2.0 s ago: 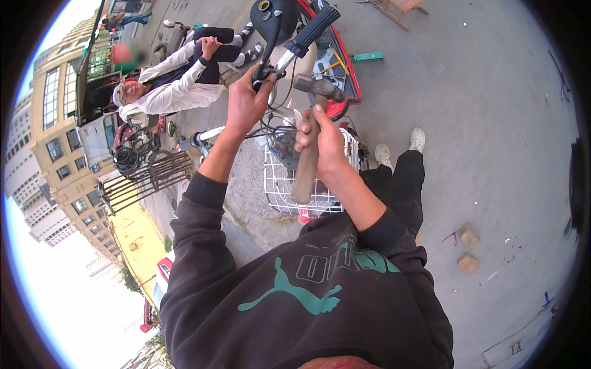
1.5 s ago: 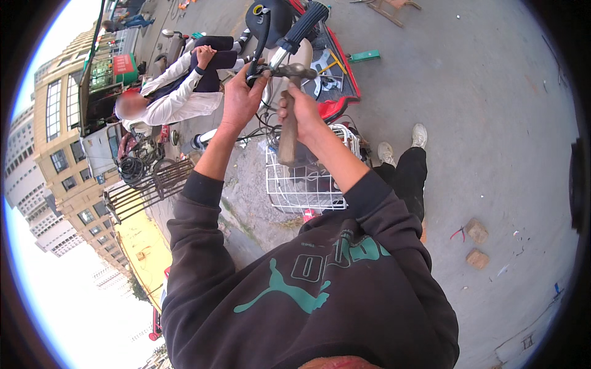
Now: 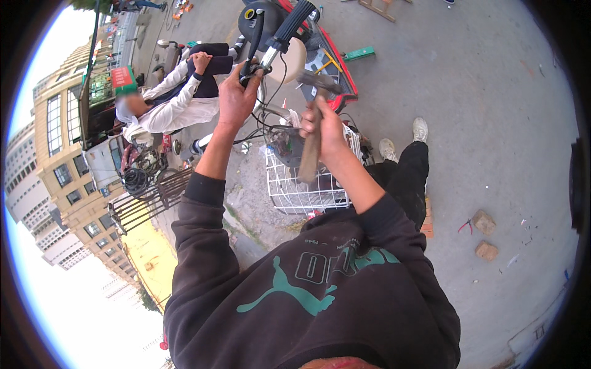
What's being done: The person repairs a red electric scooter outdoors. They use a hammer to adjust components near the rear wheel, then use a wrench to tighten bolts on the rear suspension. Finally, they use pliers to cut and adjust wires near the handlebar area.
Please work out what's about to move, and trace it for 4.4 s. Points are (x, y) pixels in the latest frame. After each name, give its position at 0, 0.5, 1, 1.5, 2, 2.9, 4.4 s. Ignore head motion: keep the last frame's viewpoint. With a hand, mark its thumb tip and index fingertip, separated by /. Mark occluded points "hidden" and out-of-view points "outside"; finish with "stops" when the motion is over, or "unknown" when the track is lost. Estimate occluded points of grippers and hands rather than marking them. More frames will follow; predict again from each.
wooden-handled hammer: (314, 125) (314, 122) (292, 123) (305, 140) (332, 133) (264, 115) (445, 100)
black brake lever: (252, 54) (255, 51) (258, 57) (252, 64) (254, 57) (233, 70) (334, 135)
chrome handlebar with black grip: (259, 88) (259, 88) (259, 86) (258, 90) (261, 87) (250, 101) (250, 101)
left hand: (263, 72)/(255, 62) (263, 68)/(255, 58) (264, 71)/(254, 60) (259, 74)/(251, 64) (257, 72)/(250, 59) (235, 82)/(233, 80) (337, 142)/(325, 124)
right hand: (321, 96)/(310, 105) (323, 94)/(315, 101) (298, 92)/(289, 102) (310, 106)/(302, 119) (342, 104)/(330, 115) (301, 87)/(289, 107) (364, 139)/(347, 112)

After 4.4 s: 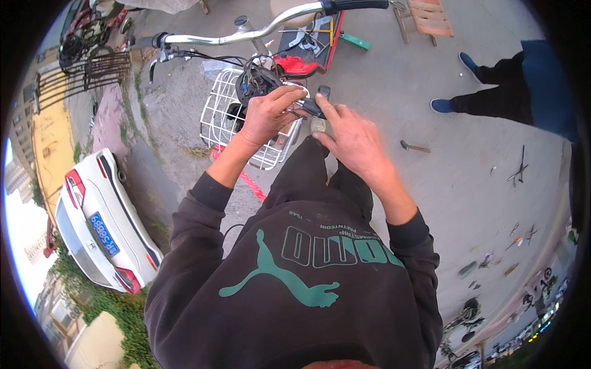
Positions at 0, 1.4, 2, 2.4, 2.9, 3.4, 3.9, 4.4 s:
folding stool with orange straps: (425, 18) (425, 18) (425, 18) (422, 14) (427, 21) (445, 21) (449, 17) (449, 17)
left hand: (302, 112)/(303, 92) (382, 39)/(391, 47) (393, 33)/(399, 40) (339, 37)/(339, 42) (311, 26)/(307, 31) (315, 35)/(312, 42) (303, 42)/(300, 48) (306, 47)/(302, 52)
right hand: (329, 126)/(331, 97) (407, 69)/(400, 75) (409, 44)/(408, 50) (410, 32)/(407, 27) (412, 31)/(416, 27) (434, 29)/(437, 25) (398, 20)/(399, 19) (364, 29)/(364, 30)

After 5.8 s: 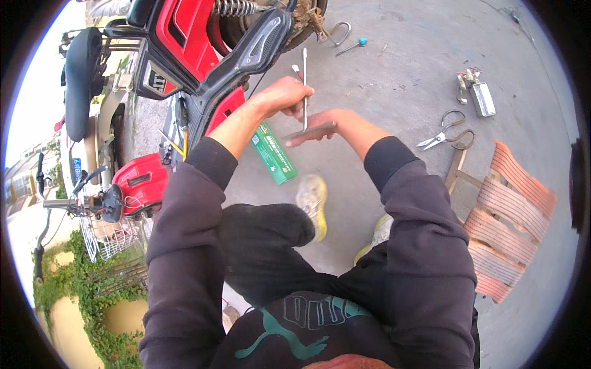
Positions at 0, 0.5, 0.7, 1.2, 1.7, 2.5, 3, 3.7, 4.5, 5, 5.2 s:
silver T-handle socket wrench: (306, 101) (336, 56) (338, 47) (338, 48) (335, 37) (333, 42) (332, 48) (332, 38) (329, 42) (333, 44) (335, 43)
left hand: (312, 91)/(306, 104) (334, 54)/(338, 62) (322, 41)/(328, 47) (318, 38)/(323, 44) (365, 39)/(358, 45) (380, 39)/(371, 56) (313, 52)/(326, 61) (303, 40)/(307, 38) (300, 38)/(301, 25) (305, 37)/(303, 24) (306, 36)/(302, 24)
right hand: (294, 153)/(300, 120) (341, 66)/(340, 69) (347, 59)/(341, 62) (346, 60)/(338, 64) (342, 59)/(339, 64) (342, 68)/(342, 63) (357, 75)/(344, 56) (344, 50)/(331, 58) (339, 61)/(333, 66) (357, 67)/(347, 49) (363, 57)/(361, 42)

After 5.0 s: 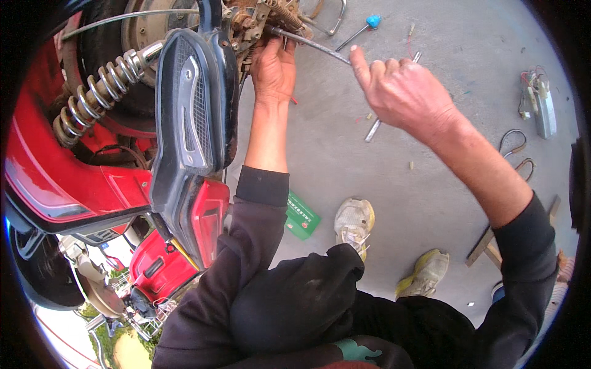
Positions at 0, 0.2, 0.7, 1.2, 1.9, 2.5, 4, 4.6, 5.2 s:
silver T-handle socket wrench: (337, 55) (342, 52) (339, 71) (348, 58) (338, 64) (335, 55) (345, 44) (351, 50) (348, 57)
left hand: (278, 34)/(266, 14) (278, 32)/(265, 13) (280, 28)/(268, 10) (283, 24)/(268, 11) (245, 44)/(251, 27) (266, 44)/(274, 38) (304, 26)/(327, 32) (296, 26)/(319, 32) (298, 26)/(321, 35)
right hand: (381, 78)/(358, 48) (391, 61)/(384, 32) (384, 108)/(383, 95) (397, 76)/(377, 71) (365, 71)/(333, 82) (382, 78)/(360, 48) (407, 69)/(398, 41) (415, 77)/(410, 43) (397, 80)/(398, 55)

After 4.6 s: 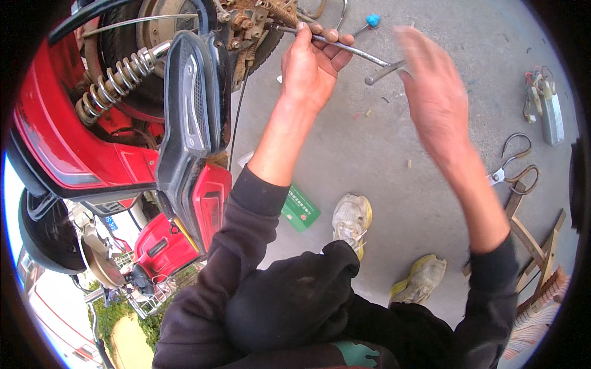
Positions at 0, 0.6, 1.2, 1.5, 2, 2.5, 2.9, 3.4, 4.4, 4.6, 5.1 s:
silver T-handle socket wrench: (346, 48) (344, 55) (344, 42) (346, 53) (349, 57) (344, 57) (341, 62) (336, 58) (322, 39) (335, 65) (402, 128)
small rusty nut: hidden hidden hidden hidden hidden hidden hidden hidden hidden (292, 48) (325, 76)
left hand: (298, 26)/(319, 32) (299, 26)/(320, 34) (290, 23)/(317, 29) (285, 27)/(311, 35) (280, 27)/(305, 31) (285, 25)/(310, 27) (293, 26)/(316, 22) (297, 24)/(316, 23) (270, 32)/(275, 24) (284, 39)/(289, 34) (333, 71)/(336, 66)
right hand: (409, 74)/(402, 40) (392, 77)/(391, 52) (400, 61)/(365, 41) (379, 81)/(354, 70) (386, 91)/(379, 56) (380, 85)/(378, 52) (372, 125)/(372, 114) (383, 95)/(377, 87) (356, 59)/(358, 54) (364, 89)/(365, 82) (415, 143)/(410, 132)

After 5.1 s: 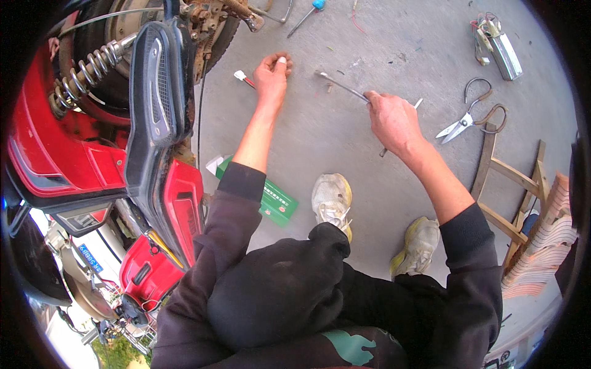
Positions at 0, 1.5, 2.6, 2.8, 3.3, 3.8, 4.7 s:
silver T-handle socket wrench: (362, 96) (384, 94) stops
small rusty nut: (281, 63) (340, 99) (340, 99) (340, 99) (340, 99) hidden hidden
brake cable with rusty spring: (206, 55) (210, 49) (216, 46) (220, 36) (223, 32) (230, 39) (247, 47)
left hand: (288, 58)/(290, 54) (169, 99)/(146, 62) (169, 104)/(146, 68) (171, 97)/(150, 63) (179, 88)/(158, 54) (179, 85)/(160, 51) (173, 88)/(154, 55)
right hand: (378, 109)/(371, 100) (218, 25)/(207, 27) (229, 37)/(216, 39) (223, 41)/(218, 38) (231, 29)/(229, 28) (259, 37)/(255, 40) (246, 42)/(243, 48)

